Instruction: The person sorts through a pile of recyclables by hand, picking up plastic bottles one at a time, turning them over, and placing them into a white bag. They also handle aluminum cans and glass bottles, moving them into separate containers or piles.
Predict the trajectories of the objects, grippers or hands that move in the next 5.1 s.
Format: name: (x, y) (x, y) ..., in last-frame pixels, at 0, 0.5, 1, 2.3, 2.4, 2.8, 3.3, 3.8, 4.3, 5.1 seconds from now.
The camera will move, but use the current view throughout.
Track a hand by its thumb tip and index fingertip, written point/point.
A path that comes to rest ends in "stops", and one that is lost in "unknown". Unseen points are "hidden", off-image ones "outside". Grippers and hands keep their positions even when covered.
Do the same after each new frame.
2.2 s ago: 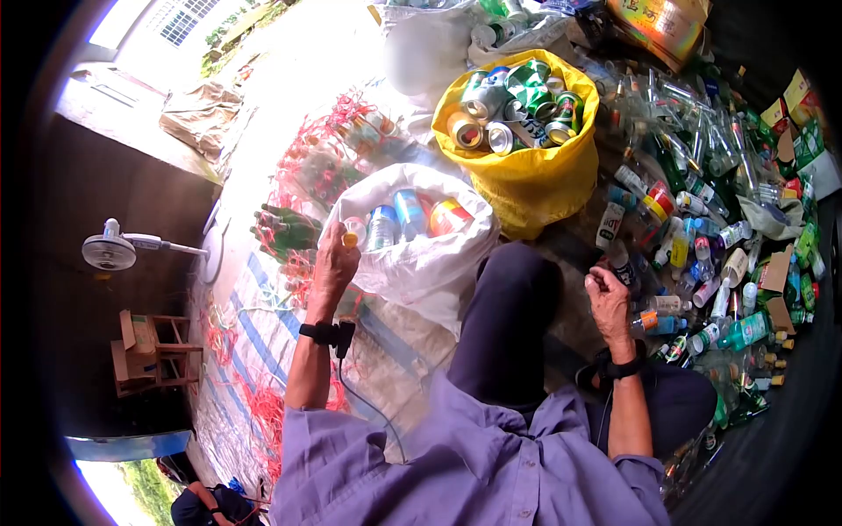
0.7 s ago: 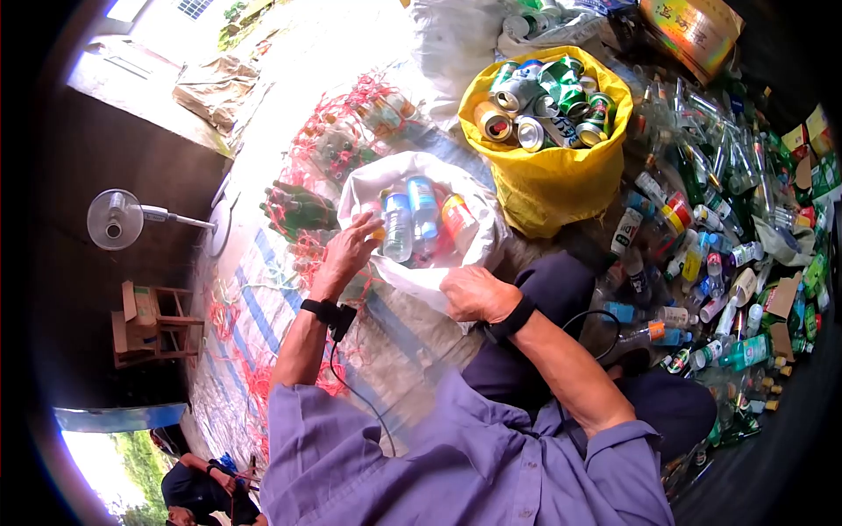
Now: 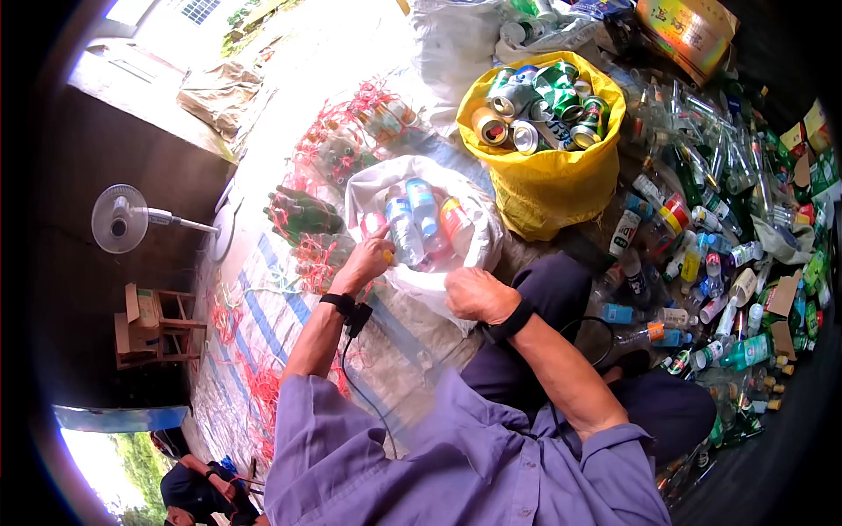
clear bottle with orange label: (647, 334) (647, 334) (647, 334) (647, 334) (647, 334) (647, 334) (648, 329) (664, 256) (529, 179) (423, 230)
white woven sack: (425, 239) (426, 236) (425, 236) (411, 227) (411, 227) (411, 227) (411, 227) (411, 227) (411, 227) (424, 236)
left hand: (385, 258)/(396, 244) (377, 253)/(357, 229) (372, 238)/(363, 231) (418, 224)/(424, 209) (476, 224)/(486, 206) (639, 293)/(656, 286) (640, 323)/(657, 310) (633, 300)/(653, 270) (484, 219)/(481, 157) (383, 251)/(393, 221)
right hand: (453, 290)/(454, 290) (455, 295)/(463, 293) (458, 293)/(460, 293) (624, 251)/(613, 246) (656, 263)/(649, 259) (645, 324)/(643, 332) (640, 319)/(640, 331) (650, 264)/(649, 265) (508, 226)/(513, 201) (457, 286)/(456, 281)

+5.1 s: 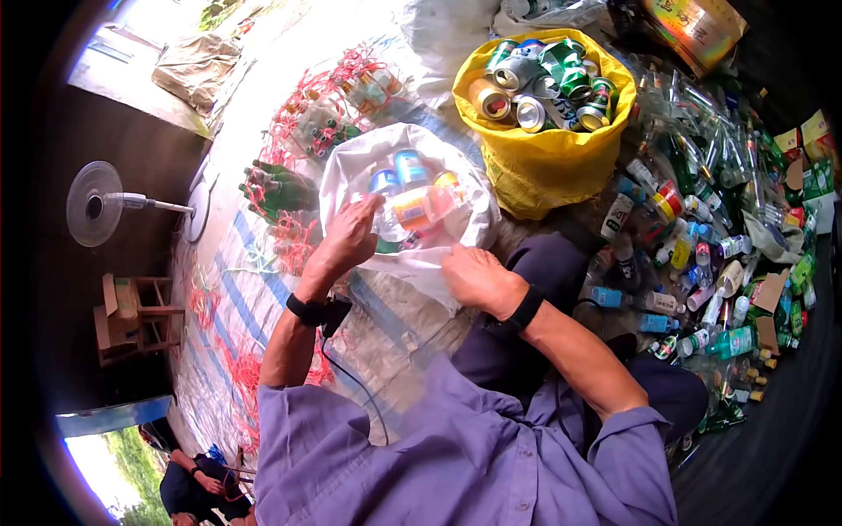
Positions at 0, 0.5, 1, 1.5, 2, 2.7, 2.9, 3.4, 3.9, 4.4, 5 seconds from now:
clear bottle with orange label: (416, 209) (410, 236) (434, 245) (434, 245) hidden hidden hidden hidden hidden hidden hidden
clear bottle with light blue label: (606, 299) (606, 299) (606, 299) (606, 299) (606, 299) (606, 299) (603, 298) (611, 296) (682, 239) (692, 229) (409, 242)
left hand: (371, 232)/(382, 199) (366, 236)/(386, 213) (403, 252)/(428, 229) (403, 231)/(410, 217) (570, 204)/(575, 194) (699, 262)/(694, 264) (696, 257)/(690, 259) (691, 250)/(691, 250) (678, 264)/(691, 238) (668, 253)/(696, 197) (386, 240)/(396, 218)
right hand: (455, 271)/(453, 265) (451, 269)/(450, 269) (447, 260)/(449, 259) (443, 265)/(443, 259) (609, 236)/(600, 234) (602, 301)/(594, 308) (609, 288)/(600, 297) (615, 287)/(611, 293) (662, 242)/(657, 238) (689, 264)/(673, 243) (665, 270)/(655, 261)

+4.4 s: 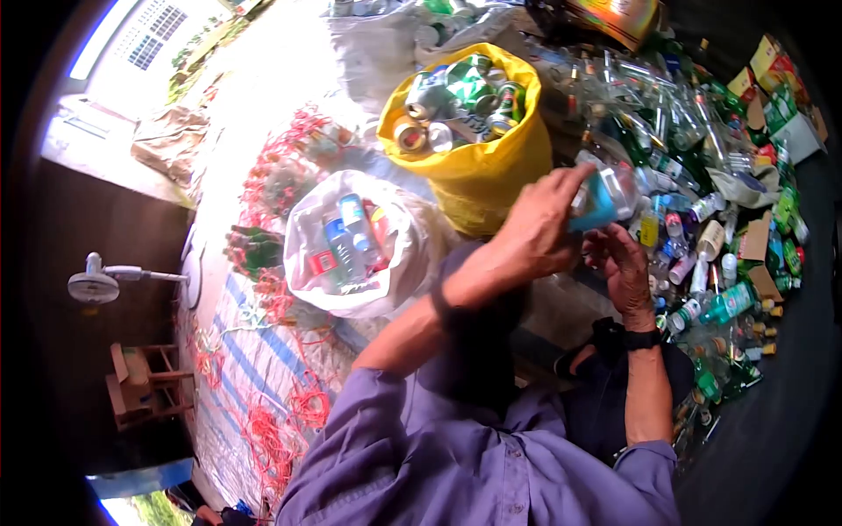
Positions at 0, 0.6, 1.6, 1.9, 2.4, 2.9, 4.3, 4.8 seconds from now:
clear bottle with light blue label: (599, 199) (362, 277) (344, 259) stops
clear bottle with dark blue label: (593, 258) (593, 258) (593, 258) (593, 258) (601, 254) (592, 268) (615, 193) (325, 220)
left hand: (577, 231)/(590, 165) (341, 279)/(346, 259) (585, 243)/(595, 227) (640, 266)/(645, 257) (635, 249)/(638, 242) (625, 253)/(628, 247) (589, 224)/(606, 168) (328, 236)/(309, 215)
right hand: (617, 236)/(600, 220) (600, 249)/(590, 243) (662, 260)/(658, 260) (609, 285)/(606, 288) (591, 256)/(599, 243) (588, 274)/(603, 261) (679, 245)/(699, 216) (632, 255)/(644, 230)

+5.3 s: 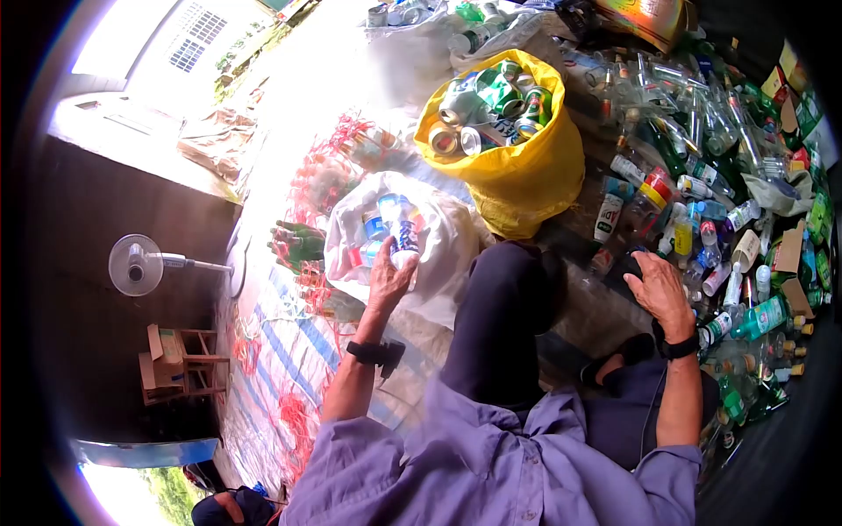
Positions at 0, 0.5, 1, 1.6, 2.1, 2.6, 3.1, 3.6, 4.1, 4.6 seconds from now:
small bottle with blue label and blue cap: (669, 317) (669, 317) (669, 317) (669, 317) (669, 317) (671, 315) (663, 303) (643, 229) (461, 191) (368, 214)
left hand: (415, 254)/(389, 236) (428, 272)/(405, 239) (423, 267)/(410, 247) (420, 236)/(416, 220) (652, 249)/(661, 234) (649, 271)/(661, 251) (652, 271)/(662, 250) (642, 236)/(644, 195) (439, 194)/(436, 176) (367, 232)/(360, 225)
right hand: (630, 275)/(637, 251) (627, 279)/(634, 257) (630, 282)/(638, 264) (696, 274)/(706, 264) (695, 311)/(694, 315) (663, 307)/(663, 316) (656, 294)/(655, 308) (625, 256)/(645, 239) (632, 254)/(645, 229) (626, 269)/(632, 254)

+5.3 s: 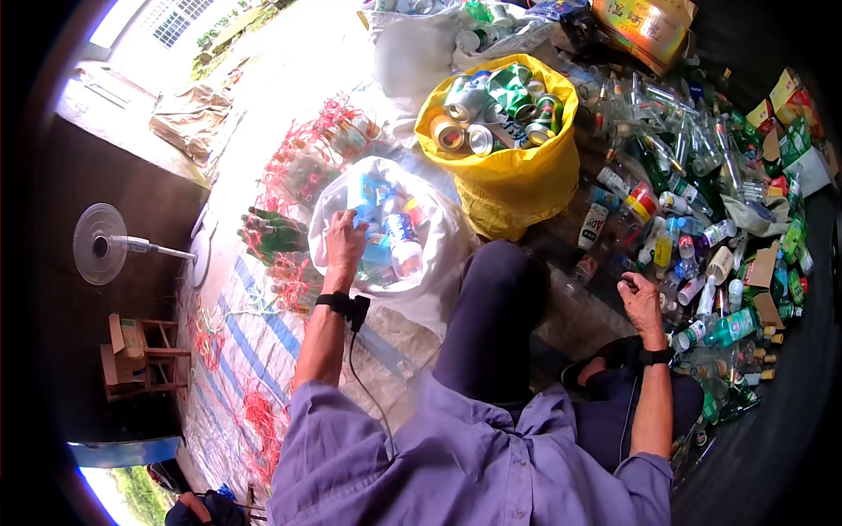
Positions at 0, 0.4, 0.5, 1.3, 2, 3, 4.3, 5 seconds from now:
clear bottle with turquoise label and blue cap: hidden hidden hidden hidden (640, 383) (649, 376) (561, 175) (372, 204)
left hand: (363, 222)/(354, 209) (368, 230)/(362, 231) (365, 228)/(359, 229) (462, 205)/(462, 204) (652, 275)/(654, 271) (640, 263)/(638, 264) (566, 156)/(527, 116) (383, 201)/(356, 182)
right hand: (621, 281)/(625, 272) (627, 285)/(631, 278) (628, 285)/(630, 279) (767, 330)/(766, 320) (617, 404)/(614, 405) (640, 375)/(648, 388) (705, 299)/(711, 278) (658, 399)/(658, 400)

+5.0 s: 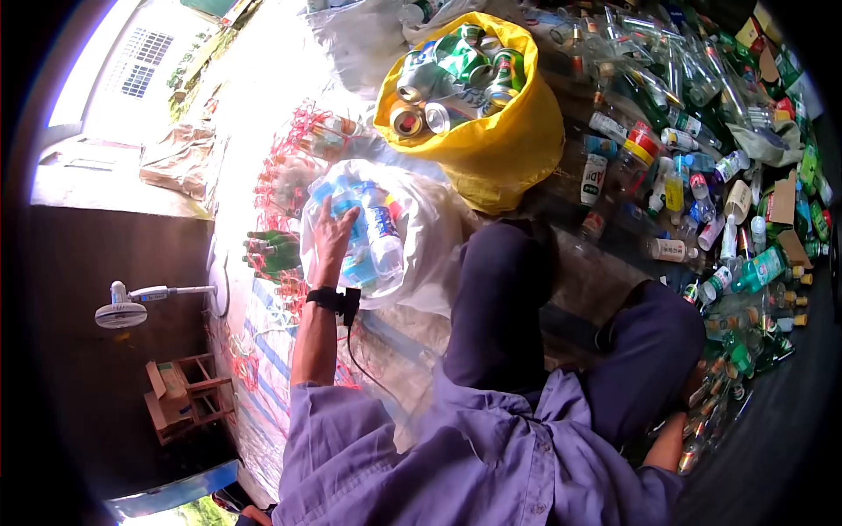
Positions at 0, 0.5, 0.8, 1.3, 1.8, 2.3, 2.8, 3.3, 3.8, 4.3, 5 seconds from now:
clear bottle with turquoise label and blue cap: (347, 210) (348, 210) (340, 195) (341, 204) (342, 214) stops
tall clear jar with white lid: hidden hidden (675, 364) (681, 360) (733, 323) (709, 202) (306, 220) (319, 252) (319, 243) (320, 257) (323, 256)
white woven sack: (384, 237) (384, 237) (384, 237) (384, 237) (384, 237) (384, 237) (358, 253) (358, 241) (352, 240) (352, 241) (364, 235)
left hand: (356, 205)/(327, 192) (344, 215)/(335, 205) (347, 203)/(329, 195) (331, 224)/(322, 215) (322, 256)/(305, 245) (317, 273)/(325, 273) (325, 286)/(331, 279) (337, 289)/(338, 274) (317, 279)/(332, 270) (306, 273)/(320, 263) (301, 232)/(307, 232)
right hand: (689, 357)/(690, 357) (666, 366)/(669, 365) (678, 357)/(676, 368) (674, 356)/(680, 356) (745, 319)/(744, 322) (772, 228)/(765, 202) (308, 236)/(333, 193) (334, 263)/(353, 224) (340, 268)/(340, 234) (345, 280)/(334, 246) (348, 279)/(341, 247)

